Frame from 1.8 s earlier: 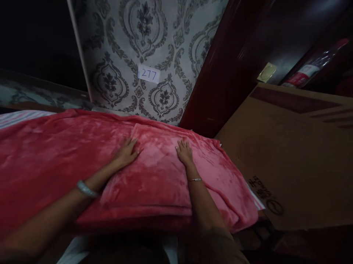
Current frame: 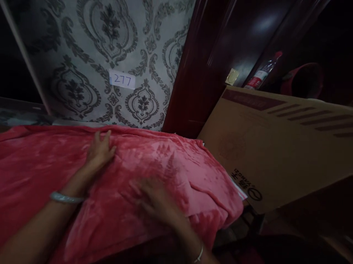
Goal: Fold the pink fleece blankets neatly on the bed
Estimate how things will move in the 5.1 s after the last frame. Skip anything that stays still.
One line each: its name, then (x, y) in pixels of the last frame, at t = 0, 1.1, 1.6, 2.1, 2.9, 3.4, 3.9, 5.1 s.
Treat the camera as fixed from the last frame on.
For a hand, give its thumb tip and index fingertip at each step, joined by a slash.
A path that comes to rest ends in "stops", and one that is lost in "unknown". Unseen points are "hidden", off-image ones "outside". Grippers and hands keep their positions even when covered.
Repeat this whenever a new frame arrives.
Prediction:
small folded pink fleece blanket: (135, 187) (135, 187) (135, 187) (135, 187) (140, 190) (137, 191) (132, 192) (219, 178)
left hand: (117, 145)/(110, 131) (121, 175)/(123, 162) (74, 212)/(78, 187) (65, 210)/(74, 194) unknown
right hand: (134, 200)/(130, 180) (152, 214)/(148, 196) outside/(98, 230) (104, 245)/(87, 214) (97, 254)/(80, 243) outside/(80, 242) (138, 236)/(125, 216) outside

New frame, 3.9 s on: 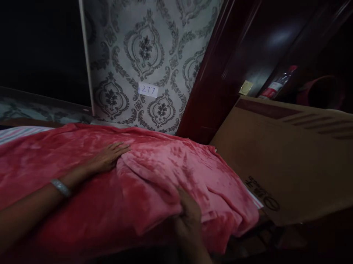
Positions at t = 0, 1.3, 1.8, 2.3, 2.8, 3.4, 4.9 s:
small folded pink fleece blanket: (157, 180) (233, 176) (205, 102) (149, 187) (152, 196) (152, 186) (152, 186)
right hand: (169, 207)/(158, 191) outside (284, 113)/(287, 106) (194, 214)/(188, 206) (183, 194)/(180, 177) (161, 208)/(151, 194) (172, 159)/(173, 151)

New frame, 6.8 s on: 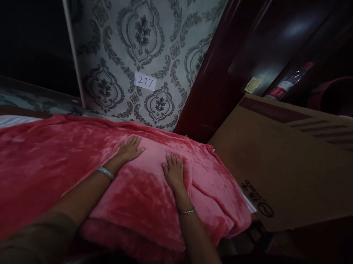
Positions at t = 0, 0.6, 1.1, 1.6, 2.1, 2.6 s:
left hand: (143, 149)/(140, 140) (140, 147)/(136, 141) (151, 163)/(152, 153) (140, 165)/(140, 153) (123, 175)/(123, 162) (120, 207)/(127, 187)
right hand: (165, 165)/(168, 157) (176, 166)/(181, 159) (158, 163)/(158, 154) (169, 171)/(171, 162) (171, 183)/(172, 170) (163, 207)/(162, 189)

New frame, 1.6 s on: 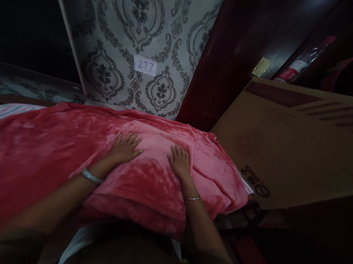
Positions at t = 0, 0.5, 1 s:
left hand: (142, 150)/(141, 139) (126, 157)/(126, 146) (125, 185)/(130, 168)
right hand: (169, 156)/(172, 148) (172, 166)/(172, 154) (164, 186)/(163, 171)

